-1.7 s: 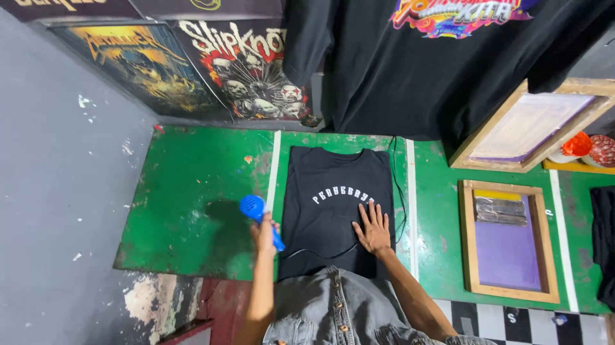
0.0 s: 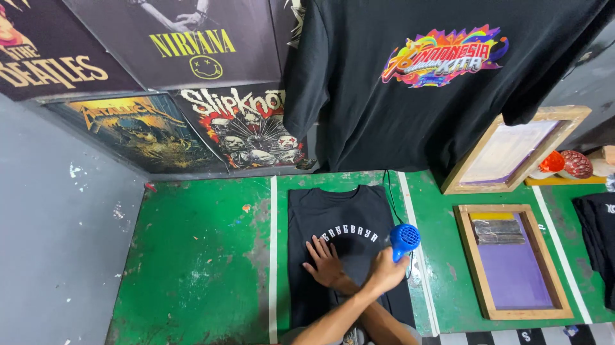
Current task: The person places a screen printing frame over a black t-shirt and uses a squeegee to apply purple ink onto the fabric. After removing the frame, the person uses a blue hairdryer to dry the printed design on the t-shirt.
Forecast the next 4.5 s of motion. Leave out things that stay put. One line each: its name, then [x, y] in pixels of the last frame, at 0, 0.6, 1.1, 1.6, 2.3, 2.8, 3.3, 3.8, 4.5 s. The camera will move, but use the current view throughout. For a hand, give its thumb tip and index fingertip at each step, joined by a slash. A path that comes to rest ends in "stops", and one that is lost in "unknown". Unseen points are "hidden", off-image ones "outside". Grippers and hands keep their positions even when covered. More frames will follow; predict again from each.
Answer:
blue hairdryer: [404, 242] [259, 251] [396, 230] [342, 235] [343, 236] [364, 224] [279, 243] [393, 224] [309, 215]
left hand: [403, 256]/[396, 264] [273, 252]/[274, 260] [405, 242]/[400, 249] [353, 244]/[354, 247] [356, 242]/[345, 242] [374, 233]/[357, 231] [292, 245]/[292, 253] [402, 233]/[393, 241] [316, 219]/[321, 226]
right hand: [305, 264]/[307, 243] [369, 251]/[375, 232] [322, 263]/[318, 243] [357, 258]/[356, 235] [342, 249]/[345, 229] [339, 256]/[338, 233] [368, 248]/[373, 229] [319, 263]/[317, 244] [365, 247]/[368, 229]

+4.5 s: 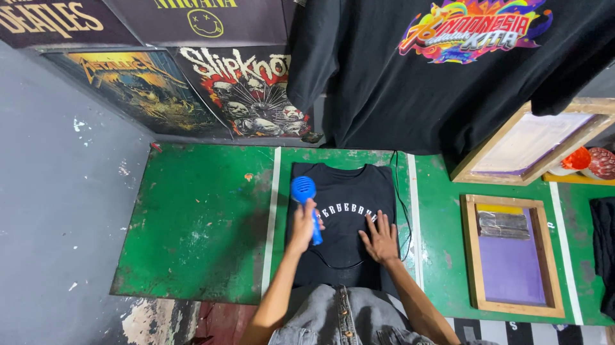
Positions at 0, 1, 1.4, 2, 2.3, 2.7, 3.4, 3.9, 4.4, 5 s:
blue hairdryer: [305, 195] [264, 216] [323, 213] [326, 210] [272, 221] [340, 210] [319, 204] [276, 219] [407, 226] [270, 212]
left hand: [311, 199]/[317, 206] [274, 220]/[282, 226] [327, 219]/[335, 227] [329, 218]/[336, 227] [277, 226]/[286, 232] [342, 219]/[343, 220] [322, 211]/[331, 220] [281, 223]/[290, 230] [407, 237]/[403, 253] [276, 216]/[283, 224]
right hand: [359, 232]/[366, 214] [376, 236]/[384, 218] [336, 236]/[344, 214] [345, 237]/[345, 215] [367, 238]/[378, 219] [335, 232]/[341, 211] [338, 243]/[341, 222] [362, 233]/[375, 215] [301, 234]/[307, 211] [357, 244]/[368, 225]

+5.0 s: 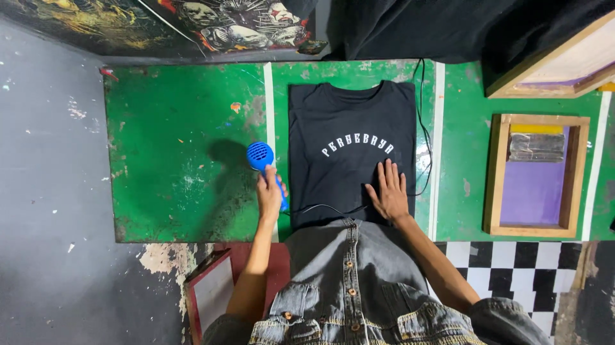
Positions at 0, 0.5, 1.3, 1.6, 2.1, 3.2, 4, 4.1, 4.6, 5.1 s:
blue hairdryer: [262, 160] [399, 158] [268, 155] [364, 166] [300, 153] [350, 150] [398, 162] [426, 172] [282, 153] [357, 160]
left hand: [270, 166]/[279, 172] [402, 172]/[402, 184] [276, 162]/[286, 169] [364, 176]/[370, 187] [303, 160]/[314, 168] [370, 165]/[375, 174] [411, 179]/[413, 192] [424, 185]/[419, 199] [288, 160]/[298, 168] [359, 167]/[362, 173]
right hand: [365, 185]/[378, 163] [313, 173]/[320, 148] [328, 197]/[336, 171] [308, 164]/[319, 139] [337, 179]/[349, 155] [337, 175]/[354, 155] [340, 158]/[359, 135] [341, 150]/[362, 128] [351, 188]/[366, 166] [347, 168]/[364, 146]

